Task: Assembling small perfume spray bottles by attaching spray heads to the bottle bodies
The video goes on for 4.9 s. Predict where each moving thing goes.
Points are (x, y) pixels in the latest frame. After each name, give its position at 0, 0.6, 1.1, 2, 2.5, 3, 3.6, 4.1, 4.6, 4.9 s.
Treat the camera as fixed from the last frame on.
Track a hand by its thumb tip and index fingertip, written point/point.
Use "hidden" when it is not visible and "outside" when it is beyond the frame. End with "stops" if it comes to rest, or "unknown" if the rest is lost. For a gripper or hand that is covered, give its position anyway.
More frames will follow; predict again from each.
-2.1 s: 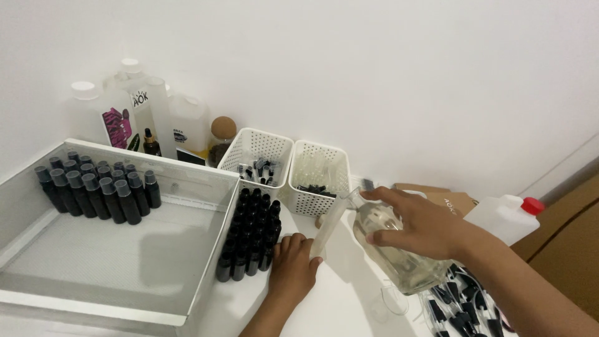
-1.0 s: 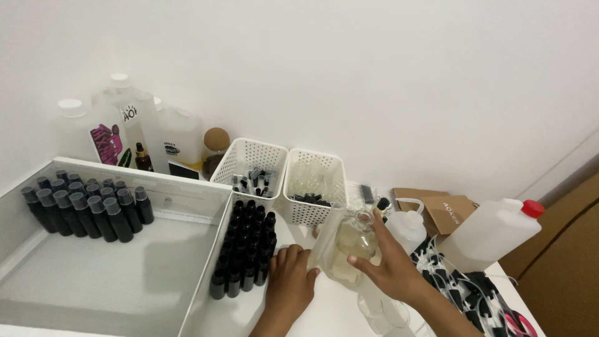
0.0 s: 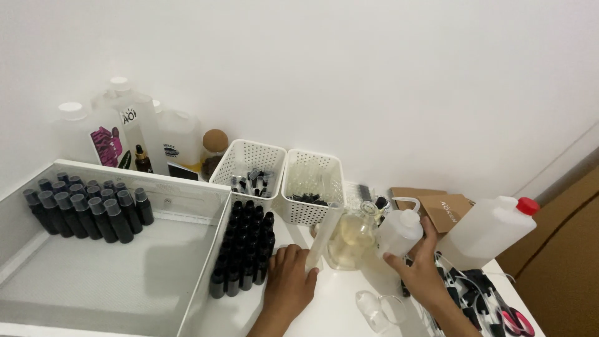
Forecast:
plastic squeeze bottle with curved spout: (398, 238) (409, 260) (408, 262) (417, 261) (419, 261) (420, 261) (417, 262) (416, 262) (413, 263) (416, 255)
right hand: (387, 255)/(425, 217) (395, 271)/(415, 234) (396, 276)/(419, 232) (409, 272)/(429, 229) (411, 271)/(434, 226) (412, 272)/(433, 229) (408, 271)/(429, 227) (408, 271)/(427, 230) (402, 271)/(420, 229) (408, 256)/(435, 231)

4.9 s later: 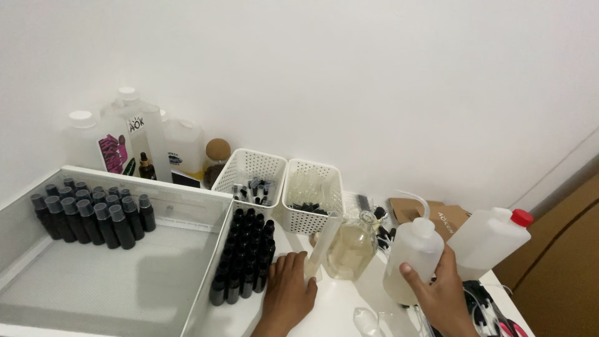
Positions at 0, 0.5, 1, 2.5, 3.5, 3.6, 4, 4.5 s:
plastic squeeze bottle with curved spout: (412, 261) (394, 249) (393, 242) stops
clear plastic graduated cylinder: (322, 247) (322, 247) (322, 247) (383, 259) (355, 253) stops
small clear glass beaker: (376, 322) (376, 322) (376, 322) (311, 260) (315, 264) stops
left hand: (313, 279)/(306, 256) (311, 280)/(305, 254) (301, 281)/(301, 250) (320, 276)/(308, 256) (327, 277)/(310, 250) stops
right hand: (405, 264)/(431, 240) (383, 258)/(401, 237) (382, 286)/(389, 298) (389, 234)/(380, 223) (358, 259)/(350, 245) stops

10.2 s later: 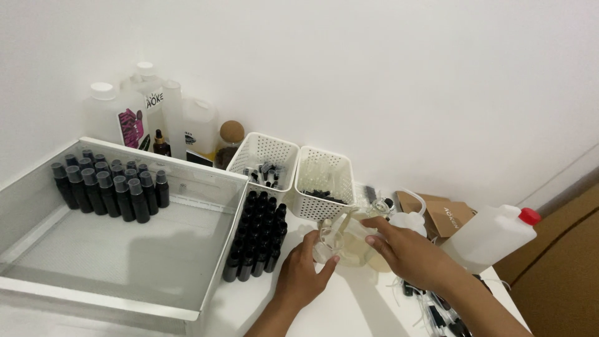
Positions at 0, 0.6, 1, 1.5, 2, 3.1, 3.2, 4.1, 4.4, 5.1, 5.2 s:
clear plastic graduated cylinder: (365, 232) (353, 241) (357, 239) (329, 227) (333, 217) stops
small clear glass beaker: (324, 247) (324, 243) (319, 239) (315, 248) (326, 250) (367, 278) (364, 279) (357, 280) (359, 280) stops
small black bottle body: hidden hidden hidden hidden hidden hidden hidden (272, 293) (292, 290) (323, 271) (327, 260)
left hand: (336, 260)/(319, 234) (329, 254)/(324, 229) (328, 251)/(312, 225) (324, 259)/(307, 229) (335, 264)/(316, 233) (222, 291)/(230, 267) (227, 287)/(234, 272) (277, 304)/(265, 268) (294, 303)/(292, 278) (323, 281)/(326, 256) (328, 270)/(329, 243)
right hand: (369, 238)/(363, 225) (360, 247)/(354, 236) (353, 239)/(348, 230) (336, 217)/(339, 206) (327, 265)/(343, 234) (357, 283)/(371, 265) (354, 284)/(369, 264) (351, 290)/(363, 268) (353, 289)/(364, 267) (349, 293)/(364, 269) (353, 289)/(365, 267)

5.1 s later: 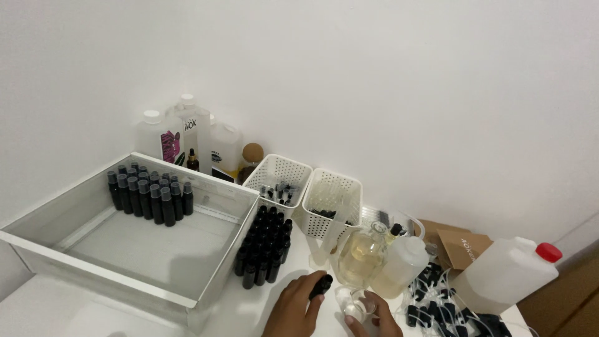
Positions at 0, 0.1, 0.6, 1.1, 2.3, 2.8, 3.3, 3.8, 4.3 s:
small clear glass beaker: (359, 306) (362, 306) (372, 291) (356, 262) (343, 258) stops
small black bottle body: (320, 287) (324, 276) (314, 265) (315, 268) stops
left hand: (319, 297)/(324, 273) (324, 286)/(328, 261) (315, 275)/(307, 255) (314, 279)/(314, 260) stops
right hand: (347, 314)/(367, 292) (350, 310)/(367, 290) (366, 296)/(382, 272) (352, 270)/(359, 242) (345, 273)/(341, 241) (347, 273)/(339, 241) stops

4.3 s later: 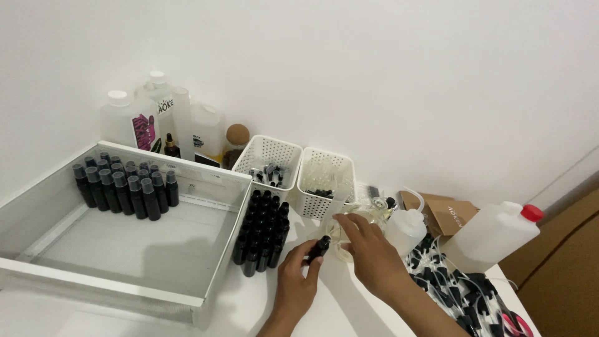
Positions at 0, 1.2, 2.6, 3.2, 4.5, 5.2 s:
small clear glass beaker: (342, 234) (338, 233) (334, 236) (342, 230) (398, 289) (398, 289)
black spray head with dip tube: hidden hidden hidden hidden (471, 312) (411, 273)
right hand: (351, 248)/(337, 218) (360, 249)/(330, 217) (360, 246)/(321, 219) (351, 235)/(330, 217) (468, 311)/(473, 309) (409, 278)/(411, 266)

